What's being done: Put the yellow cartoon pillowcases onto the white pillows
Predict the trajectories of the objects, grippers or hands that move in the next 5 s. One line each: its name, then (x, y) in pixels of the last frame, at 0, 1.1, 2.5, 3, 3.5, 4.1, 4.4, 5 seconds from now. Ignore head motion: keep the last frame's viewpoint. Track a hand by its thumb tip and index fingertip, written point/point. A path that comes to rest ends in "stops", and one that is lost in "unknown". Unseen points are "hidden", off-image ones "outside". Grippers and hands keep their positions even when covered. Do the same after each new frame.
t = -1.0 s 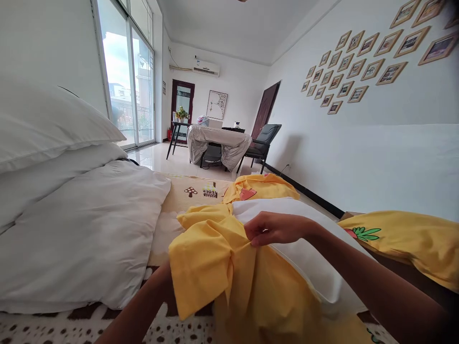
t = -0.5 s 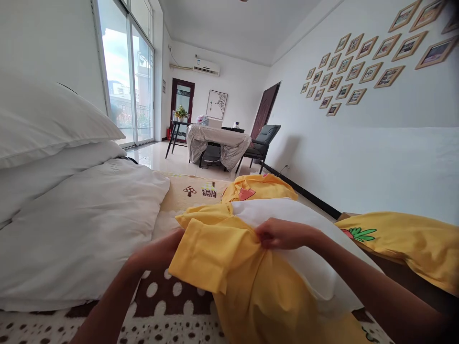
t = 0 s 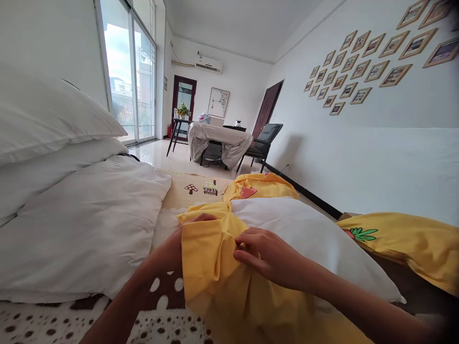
yellow cartoon pillowcase: (244, 287) (256, 278) (267, 278) (261, 283) (254, 289) (249, 287) (250, 280) (253, 287)
white pillow: (308, 241) (308, 241) (308, 241) (308, 241) (308, 241) (336, 253) (341, 252) (319, 245)
left hand: (208, 250)/(215, 223) (190, 229)/(185, 243) (197, 207)/(190, 216) unknown
right hand: (234, 252)/(243, 259) (261, 243)/(278, 252) (334, 273)/(311, 261) unknown

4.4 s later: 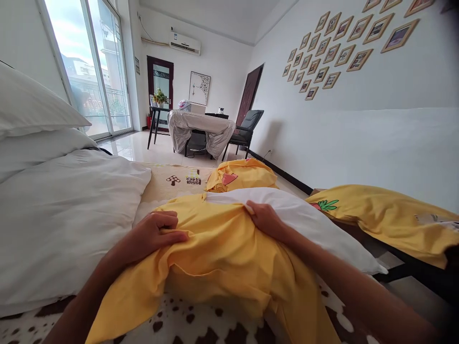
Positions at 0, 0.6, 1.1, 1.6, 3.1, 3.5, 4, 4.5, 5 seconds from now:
yellow cartoon pillowcase: (226, 258) (230, 264) (233, 265) (228, 237) (228, 266) (226, 266) (226, 261) stops
white pillow: (301, 222) (286, 216) stops
left hand: (190, 234)/(161, 239) (163, 232)/(162, 236) (162, 235)/(152, 240) (162, 239)/(147, 243) (166, 235)/(166, 239) (167, 220)/(165, 227) (175, 252)/(170, 261) (188, 215)/(195, 214) (184, 211)/(189, 212)
right hand: (250, 209)/(249, 213) (254, 221)/(266, 229) (180, 248)/(183, 246) (158, 266)/(165, 262) (185, 242)/(180, 243) (180, 234)/(184, 237) (199, 205)/(201, 209) (188, 217)/(190, 222) (183, 220)/(181, 222)

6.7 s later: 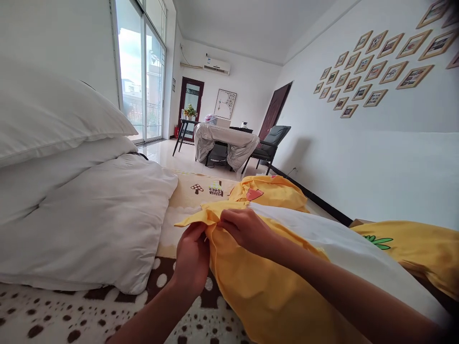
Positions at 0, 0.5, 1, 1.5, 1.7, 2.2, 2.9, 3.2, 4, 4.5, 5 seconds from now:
yellow cartoon pillowcase: (269, 282) (272, 283) (272, 281) (276, 283) (277, 283) (269, 281) (277, 254) (280, 254) (270, 273) (261, 253) (258, 251)
left hand: (212, 223)/(210, 208) (214, 223)/(212, 222) (224, 224)/(219, 223) (227, 227)/(222, 224) (230, 228)/(226, 239) (222, 229)/(224, 224) (200, 214)/(205, 204) (196, 213)/(201, 200) (194, 216)/(196, 215) (186, 211)/(189, 200) (175, 206)/(173, 199)
right hand: (221, 222)/(231, 230) (221, 227)/(220, 231) (231, 228)/(229, 235) (228, 226)/(223, 226) (231, 216)/(227, 217) (228, 223)/(223, 225) (213, 247)/(223, 253) (230, 253)/(226, 258) (203, 229)/(202, 233) (211, 211)/(216, 203) (210, 198)/(225, 198)

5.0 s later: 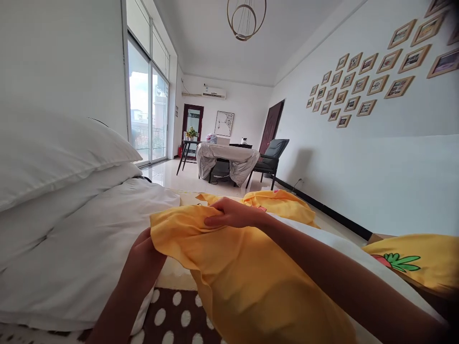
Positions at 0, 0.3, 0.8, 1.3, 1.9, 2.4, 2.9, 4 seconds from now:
yellow cartoon pillowcase: (255, 279) (248, 283) (252, 290) (252, 290) (251, 294) stops
left hand: (171, 233)/(169, 224) (180, 240)/(184, 225) (192, 240)/(193, 228) (185, 234)/(189, 223) (190, 235)/(197, 225) (200, 237)/(202, 225) (198, 242)/(199, 235) (198, 238)/(198, 233)
right hand: (204, 223)/(220, 221) (192, 228)/(196, 226) (188, 228)/(195, 230) (188, 222)/(196, 227) (199, 235)/(197, 237) (206, 241)/(207, 240) (212, 221)/(210, 225) (207, 235)/(206, 237)

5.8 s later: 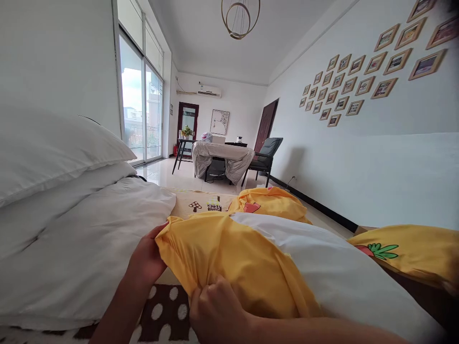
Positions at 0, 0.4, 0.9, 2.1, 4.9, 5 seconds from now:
yellow cartoon pillowcase: (247, 268) (239, 282) (230, 279) (241, 273) (247, 291) (252, 287)
left hand: (174, 227)/(180, 221) (177, 223)/(180, 223) (183, 228)/(180, 232) (181, 243)/(181, 223) (135, 265)/(133, 263) (140, 269)/(140, 262)
right hand: (193, 322)/(199, 323) (195, 215)/(192, 220) (190, 237)/(189, 236) (190, 215)/(199, 209) (271, 252)/(271, 252) (281, 241)/(289, 243)

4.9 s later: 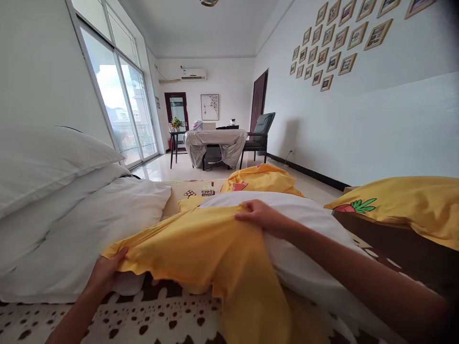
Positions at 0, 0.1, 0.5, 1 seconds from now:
left hand: (131, 248)/(129, 247) (136, 251)/(135, 246) (141, 248)/(142, 241) (151, 239)/(153, 240)
right hand: (232, 218)/(237, 219) (247, 209)/(258, 209) (244, 258)/(236, 248) (236, 220)/(233, 223)

